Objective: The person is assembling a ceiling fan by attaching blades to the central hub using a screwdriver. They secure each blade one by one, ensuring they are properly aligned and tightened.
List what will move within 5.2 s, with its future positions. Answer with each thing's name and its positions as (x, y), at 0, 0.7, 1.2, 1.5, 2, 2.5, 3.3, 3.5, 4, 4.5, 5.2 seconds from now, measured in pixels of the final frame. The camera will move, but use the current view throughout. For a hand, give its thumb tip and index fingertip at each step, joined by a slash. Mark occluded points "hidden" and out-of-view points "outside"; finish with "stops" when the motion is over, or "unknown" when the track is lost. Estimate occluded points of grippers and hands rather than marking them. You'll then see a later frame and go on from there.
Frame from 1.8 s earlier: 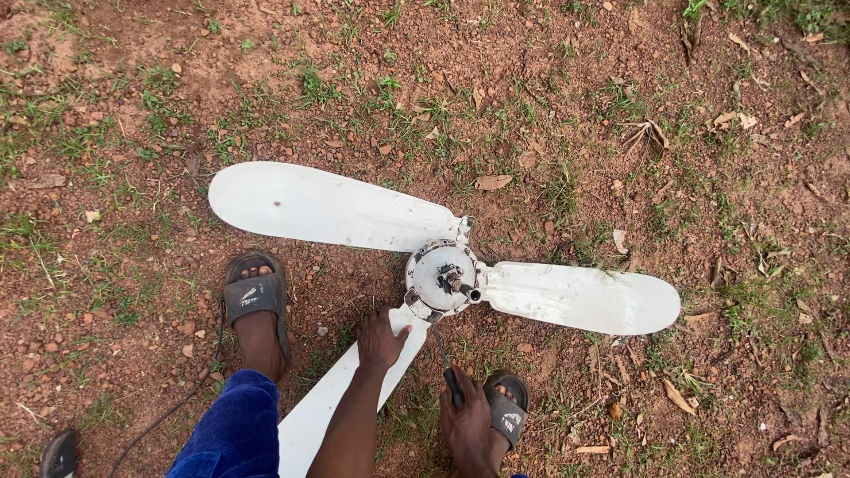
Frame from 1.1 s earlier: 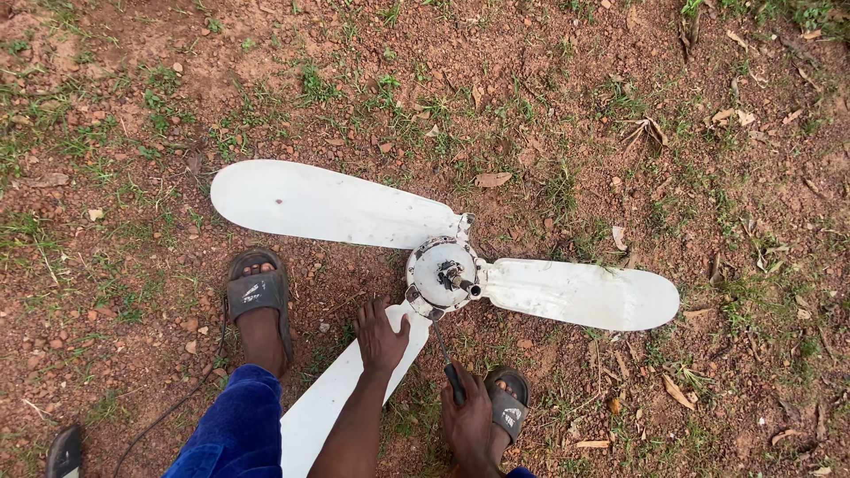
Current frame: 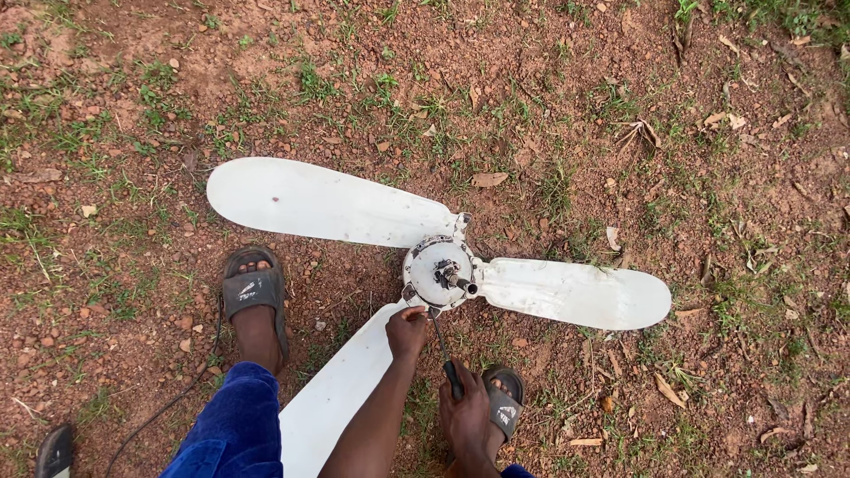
black and yellow screwdriver: (450, 369) (451, 360) (453, 357) (451, 347) (453, 339) (461, 336) (459, 333) (459, 327) (457, 331) (461, 330) (456, 335)
left hand: (424, 316)/(423, 310) (404, 367)/(368, 310) (403, 339)/(370, 311) (403, 339)/(371, 310) stops
right hand: (448, 383)/(457, 358) (453, 378)/(457, 356) (450, 375)/(452, 353) (448, 367)/(449, 342) (454, 363)/(459, 335) (455, 347)/(473, 331) (462, 349)/(473, 328) (462, 338)/(479, 331) (475, 336)/(458, 322) (463, 335)/(480, 332) (449, 356)/(466, 321)

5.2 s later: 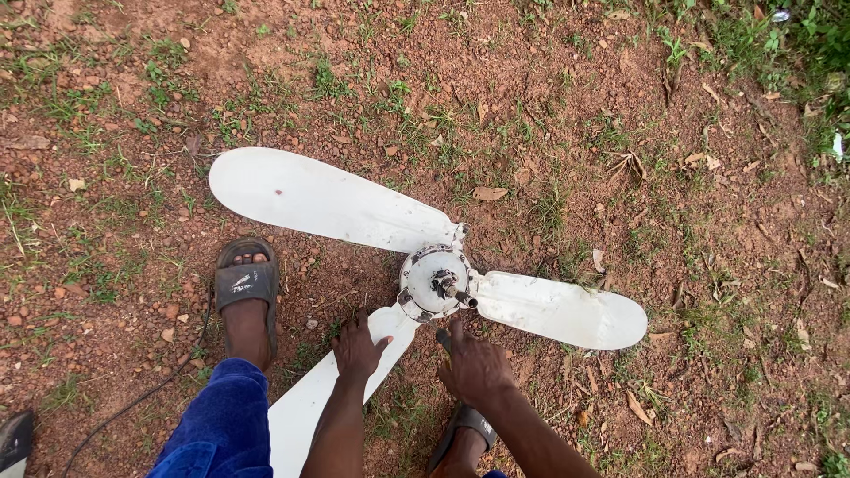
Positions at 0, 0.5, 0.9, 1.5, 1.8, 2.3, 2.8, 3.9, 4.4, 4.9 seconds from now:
right hand: (437, 362)/(455, 327) (446, 350)/(466, 331) (456, 344)/(476, 337) (449, 354)/(478, 335) (458, 345)/(476, 352) (459, 354)/(474, 354) (457, 343)/(478, 347) (456, 346)/(470, 329) (449, 361)/(475, 326) (456, 343)/(472, 344)

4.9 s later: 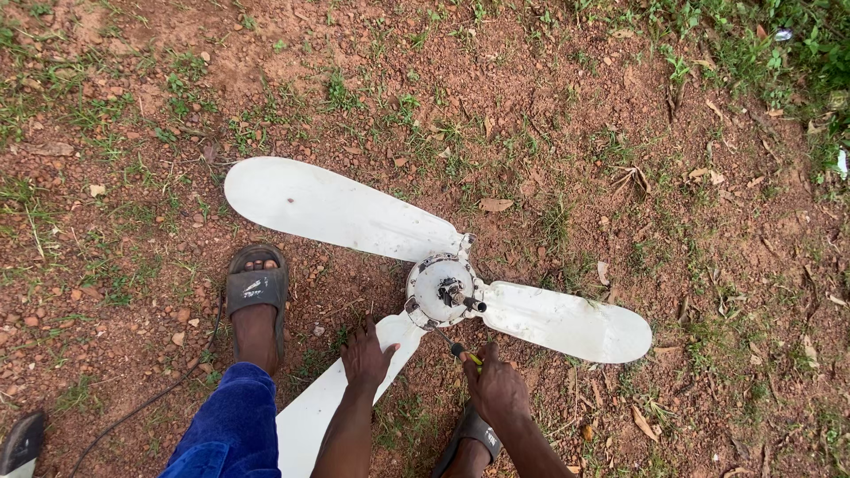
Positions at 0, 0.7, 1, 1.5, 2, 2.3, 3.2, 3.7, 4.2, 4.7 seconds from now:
black and yellow screwdriver: (462, 353) (460, 346) (460, 351) (456, 354) (448, 347) (454, 367) (449, 351) (455, 361) (449, 357) (450, 365)
left hand: (398, 346)/(365, 313) (395, 345)/(363, 313) (394, 343)/(362, 311) (393, 342)/(361, 312) (431, 333)/(444, 349) (435, 334)/(441, 346) (429, 339)/(439, 349) (429, 339)/(439, 356) (425, 336)/(436, 350) (427, 335)/(430, 348)
right hand: (466, 355)/(481, 357) (464, 356)/(482, 358) (462, 369)/(476, 346) (456, 364)/(476, 341) (462, 339)/(467, 335) (451, 371)/(464, 356) (450, 362)/(464, 371) (449, 372)/(464, 372) (445, 372)/(465, 355) (443, 380)/(458, 351)

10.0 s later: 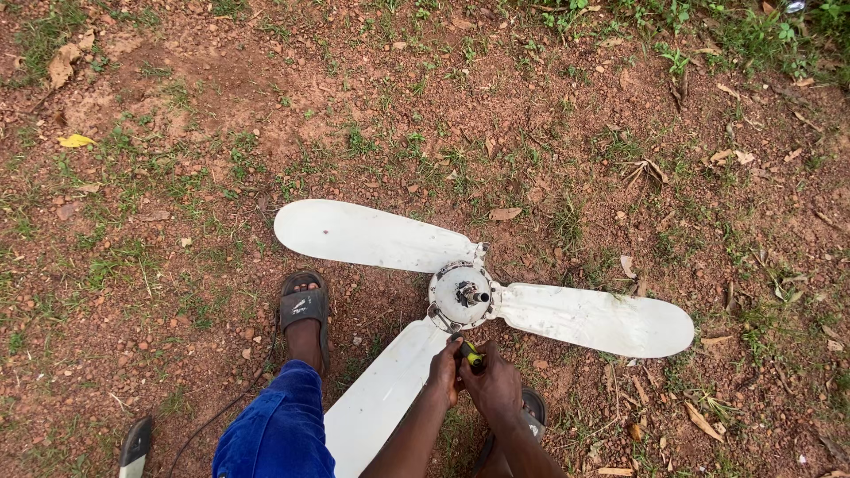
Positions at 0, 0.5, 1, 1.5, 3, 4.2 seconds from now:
black and yellow screwdriver: (470, 352) (467, 338) (464, 331) (458, 331) stops
left hand: (457, 340)/(469, 352) (445, 325)/(469, 333) stops
right hand: (465, 360)/(479, 352) (462, 333)/(475, 346) (456, 331)/(473, 351) (451, 335)/(471, 354) (454, 328)/(469, 350) (447, 335)/(472, 363)

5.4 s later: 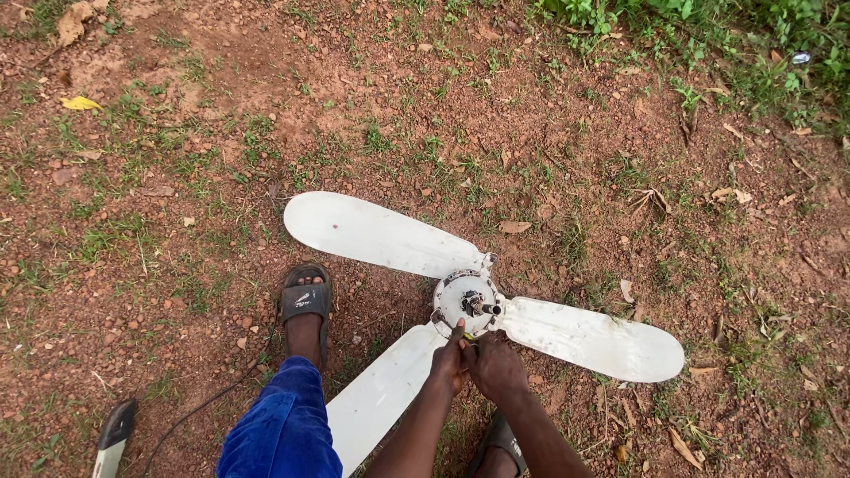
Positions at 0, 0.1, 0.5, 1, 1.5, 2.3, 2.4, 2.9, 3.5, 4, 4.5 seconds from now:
black and yellow screwdriver: (469, 339) (473, 337) (469, 335) (467, 339) (465, 337) (459, 340) (460, 336) (459, 337) (568, 301) (605, 300) (570, 317)
white ceiling fan hub with attached blades: (467, 304) (473, 303) (470, 302) (476, 304) (468, 301) (463, 309) (463, 308) (471, 304) (468, 314) (501, 320) (477, 317)
left hand: (460, 325)/(467, 347) (456, 330)/(471, 336) (459, 325)/(469, 339) (452, 337)/(479, 339) (451, 336)/(465, 340) (449, 329)/(460, 332) (449, 328)/(463, 336) (433, 327)/(452, 348) (441, 325)/(435, 316) (507, 320)/(500, 309) (465, 356)/(465, 336)
right hand: (465, 342)/(482, 354) (465, 336)/(483, 348) (471, 340)/(487, 353) (462, 343)/(479, 353) (464, 355)/(464, 334) (459, 345)/(459, 353) (450, 356)/(463, 337) (455, 340)/(474, 362) (581, 326)/(592, 309) (616, 322)/(612, 293) (579, 337)/(562, 297)

